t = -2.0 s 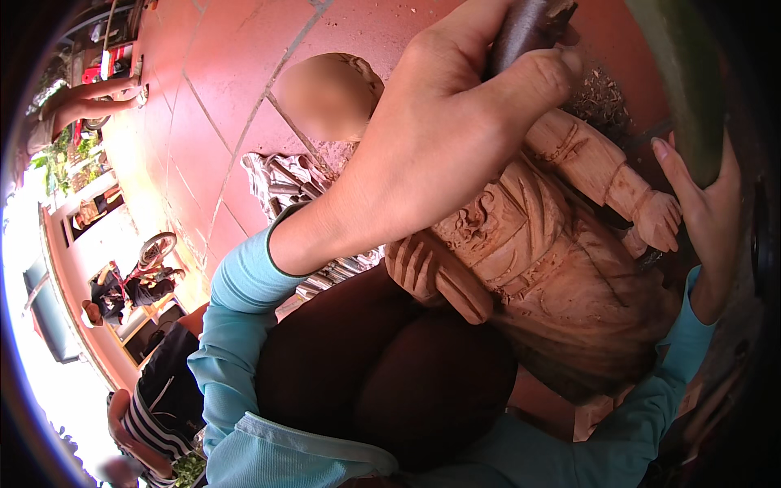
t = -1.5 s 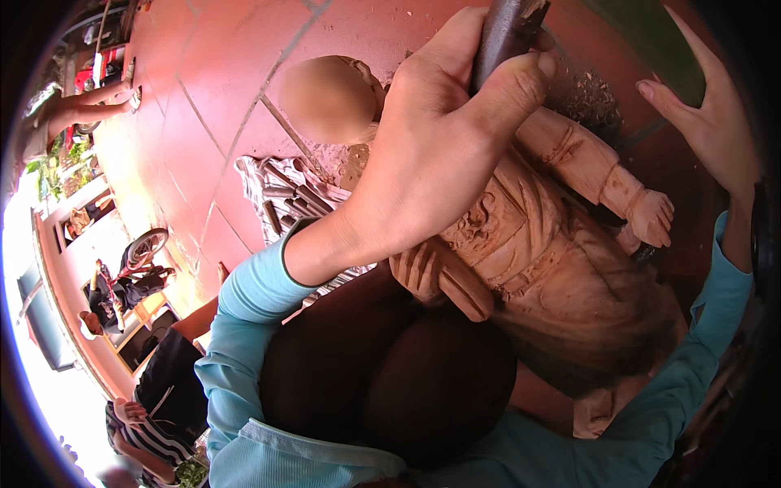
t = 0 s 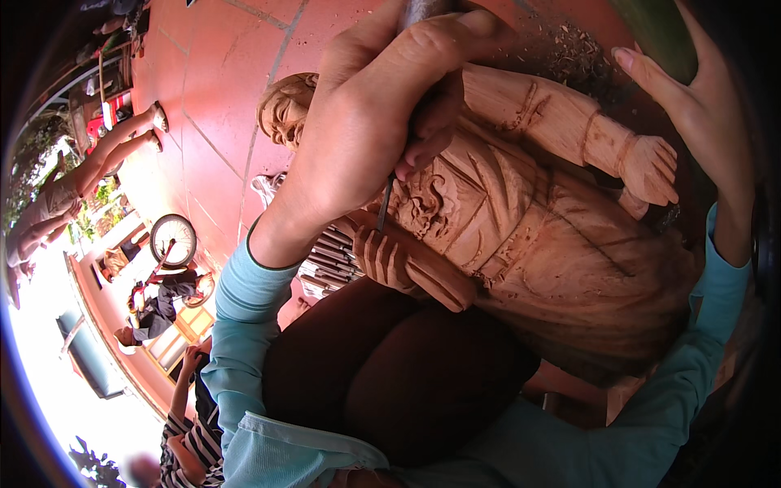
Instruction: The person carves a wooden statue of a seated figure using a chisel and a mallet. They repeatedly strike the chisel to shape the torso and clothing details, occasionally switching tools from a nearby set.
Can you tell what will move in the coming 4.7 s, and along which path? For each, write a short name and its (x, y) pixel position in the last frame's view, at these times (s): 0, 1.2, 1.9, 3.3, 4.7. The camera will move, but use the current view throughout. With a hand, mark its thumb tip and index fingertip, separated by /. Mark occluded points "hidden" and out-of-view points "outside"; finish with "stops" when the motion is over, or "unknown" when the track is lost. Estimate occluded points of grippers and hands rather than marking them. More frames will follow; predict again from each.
wood-handled chisel: (421, 15) (451, 65) (411, 21) (374, 15) (375, 13)
green club mallet: (659, 34) (654, 50) (673, 28) (633, 17) (635, 11)
left hand: (434, 1)/(483, 32) (457, 57)/(485, 65) (448, 28)/(453, 33) (404, 3)/(432, 20) (411, 4)/(440, 20)
right hand: (649, 74)/(643, 9) (652, 97)/(647, 42) (647, 69)/(647, 29) (617, 52)/(613, 5) (616, 46)/(616, 4)

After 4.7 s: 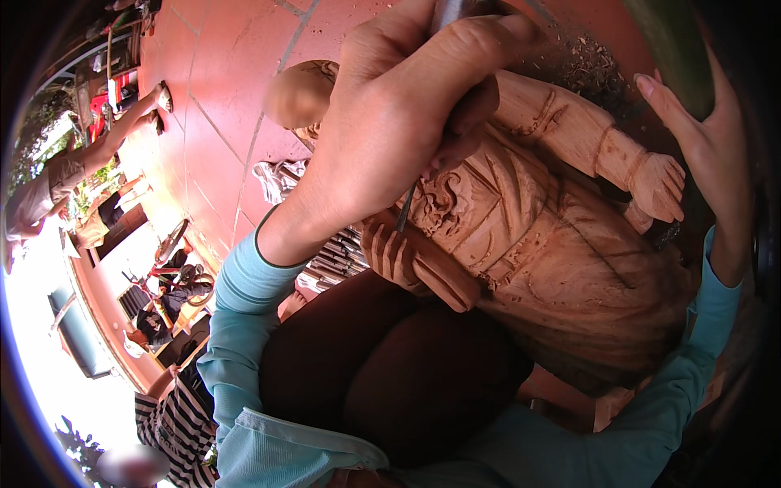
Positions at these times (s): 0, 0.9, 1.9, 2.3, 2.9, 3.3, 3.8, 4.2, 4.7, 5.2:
wood-handled chisel: (454, 12) (487, 26) (460, 16) (464, 8) (437, 14) (400, 173) (408, 173) (476, 13) (526, 44) (518, 26)
green club mallet: (679, 51) (692, 48) (661, 42) (665, 35) (668, 32) (658, 42) (670, 52) (674, 50) (673, 48) (682, 63)
left hand: (503, 13)/(518, 34) (529, 47)/(546, 61) (506, 23)/(514, 13) (506, 16)/(507, 27) (469, 14)/(480, 27) outside/(455, 14) outside/(505, 36) (522, 27)/(536, 57) (555, 91)/(551, 115) (567, 28)/(568, 31)
right hand: (657, 82)/(661, 40) (656, 96)/(659, 46) (643, 87)/(648, 52) (642, 83)/(649, 54) (642, 67)/(639, 20) (642, 78)/(640, 34) (645, 81)/(647, 48) (638, 71)/(642, 47) (661, 96)/(658, 35) (670, 108)/(671, 70)

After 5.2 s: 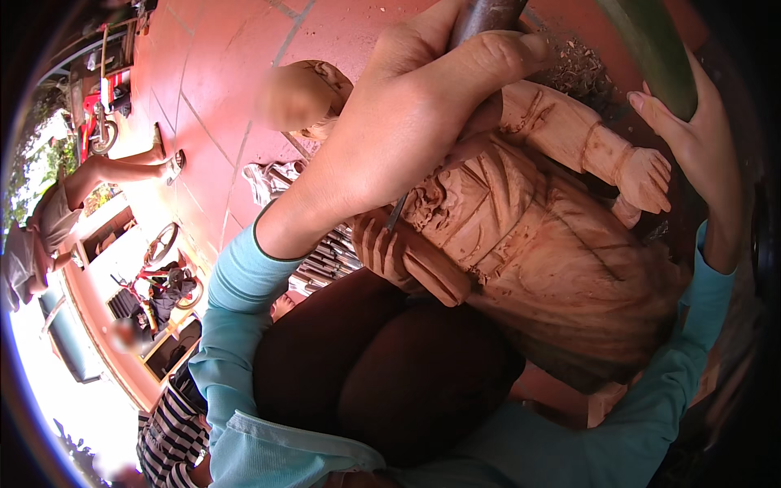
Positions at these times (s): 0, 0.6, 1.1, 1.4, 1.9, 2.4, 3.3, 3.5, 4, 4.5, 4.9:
wood-handled chisel: (484, 20) (536, 81) (522, 82) (546, 75) (513, 88) (501, 84) (513, 90) (516, 86) (524, 93) (535, 103) (517, 90)
green club mallet: (657, 54) (688, 76) (684, 105) (685, 103) (692, 97) (645, 97) (678, 94) (677, 92) (684, 92) (648, 89) (665, 85)
left hand: (528, 18)/(533, 22) (567, 134)/(569, 152) (559, 114)/(564, 125) (576, 114)/(582, 107) (554, 124)/(557, 120) (509, 93)/(523, 101) (546, 110)/(555, 119) (547, 111)/(555, 120) (554, 123)/(563, 123) (561, 137)/(561, 133) (552, 117)/(555, 100)
right hand: (646, 97)/(646, 62) (653, 107)/(648, 45) (660, 158)/(664, 107) (659, 150)/(666, 110) (658, 141)/(665, 114) (648, 125)/(657, 65) (653, 131)/(661, 94) (653, 130)/(661, 97) (658, 129)/(665, 104) (653, 137)/(659, 85) (656, 143)/(661, 102)

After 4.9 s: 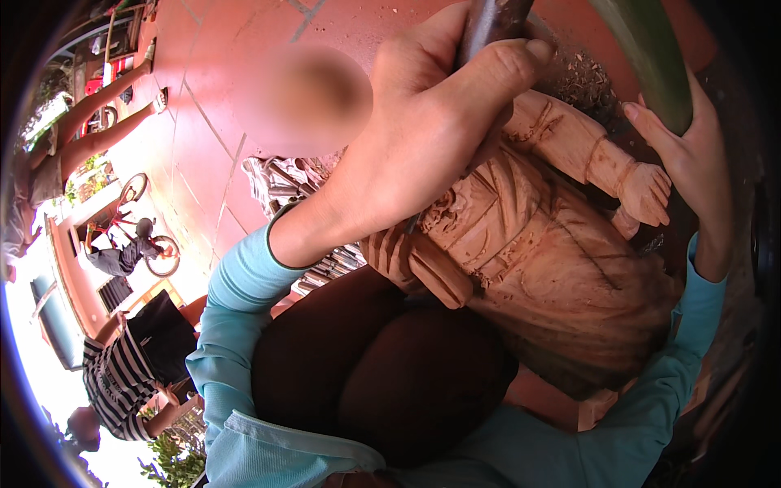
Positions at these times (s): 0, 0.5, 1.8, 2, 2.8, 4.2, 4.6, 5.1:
wood-handled chisel: (492, 26) (489, 26) (502, 36) (512, 45) (506, 32) (438, 16) (455, 12) (476, 35)
green club mallet: (650, 59) (652, 56) (674, 56) (679, 54) (650, 58) (612, 31) (644, 37) (637, 33)
left hand: (524, 42)/(530, 39) (519, 52)/(525, 46) (547, 69)/(545, 76) (554, 80)/(541, 91) (551, 51)/(553, 72) (447, 15)/(478, 49) (469, 20)/(497, 64) (498, 69)/(500, 91)
right hand: (645, 114)/(648, 76) (622, 88)/(627, 56) (638, 103)/(640, 52) (642, 105)/(646, 55) (635, 97)/(638, 56) (581, 61)/(590, 33) (616, 67)/(619, 49) (611, 82)/(608, 26)

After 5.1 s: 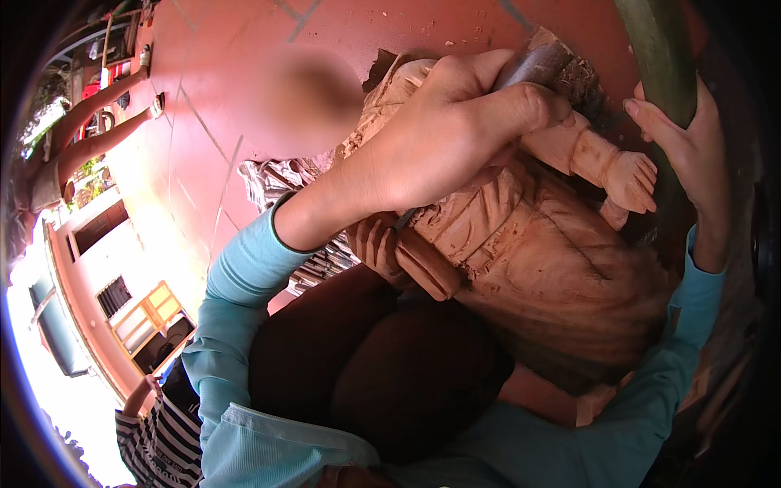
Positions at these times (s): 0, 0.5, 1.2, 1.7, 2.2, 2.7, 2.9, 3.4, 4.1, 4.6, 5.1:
wood-handled chisel: (532, 67) (498, 37) (343, 111) (426, 19) (434, 21) (401, 1) (458, 11) (482, 22) (357, 147) (531, 26) outside
green club mallet: (661, 61) (633, 52) (607, 30) (608, 33) (636, 31) (601, 31) (607, 28) (621, 40) (614, 34) (680, 58) (620, 46)
left hand: (555, 108)/(549, 126) (512, 51)/(533, 103) outside (431, 44)/(442, 11) (460, 38)/(476, 23) outside/(441, 27) (451, 2)/(477, 58) (490, 40)/(511, 92) outside/(444, 0) (560, 40)/(567, 67) outside
right hand: (635, 107)/(633, 51) (626, 97)/(628, 51) (599, 75)/(600, 41) (596, 84)/(597, 57) (608, 77)/(609, 42) (590, 65)/(593, 37) (579, 56)/(587, 26) (615, 73)/(615, 42) (602, 67)/(608, 34) (651, 99)/(653, 72) (641, 97)/(643, 46)

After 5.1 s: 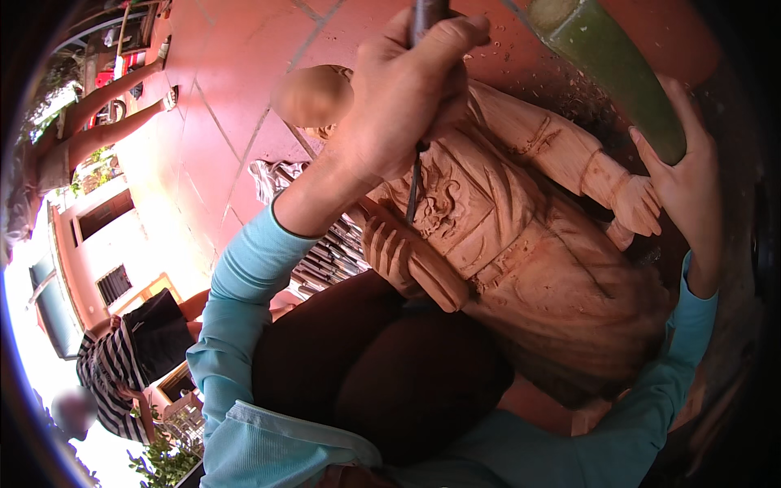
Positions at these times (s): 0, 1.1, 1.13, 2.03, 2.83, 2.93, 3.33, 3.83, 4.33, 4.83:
wood-handled chisel: (430, 22) (214, 112) (224, 97) (470, 24) (534, 86) (534, 95) (457, 19) (445, 27) (507, 77) (455, 33)
green club mallet: (617, 73) (598, 79) (597, 79) (652, 42) (657, 49) (605, 73) (613, 57) (640, 40) (629, 47) (638, 41)
left hand: (465, 12)/(485, 30) (180, 84)/(235, 57) (190, 67)/(250, 42) (494, 41)/(510, 79) (544, 131)/(548, 132) (544, 109)/(546, 114) (484, 22)/(500, 35) (481, 31)/(493, 36) (536, 100)/(533, 94) (473, 39)/(496, 85)
right hand: (636, 126)/(641, 73) (610, 136)/(613, 91) (610, 138)/(612, 92) (625, 98)/(635, 87) (632, 128)/(632, 69) (629, 126)/(631, 71) (613, 114)/(620, 75) (627, 101)/(636, 71) (626, 111)/(623, 60) (621, 106)/(626, 64)

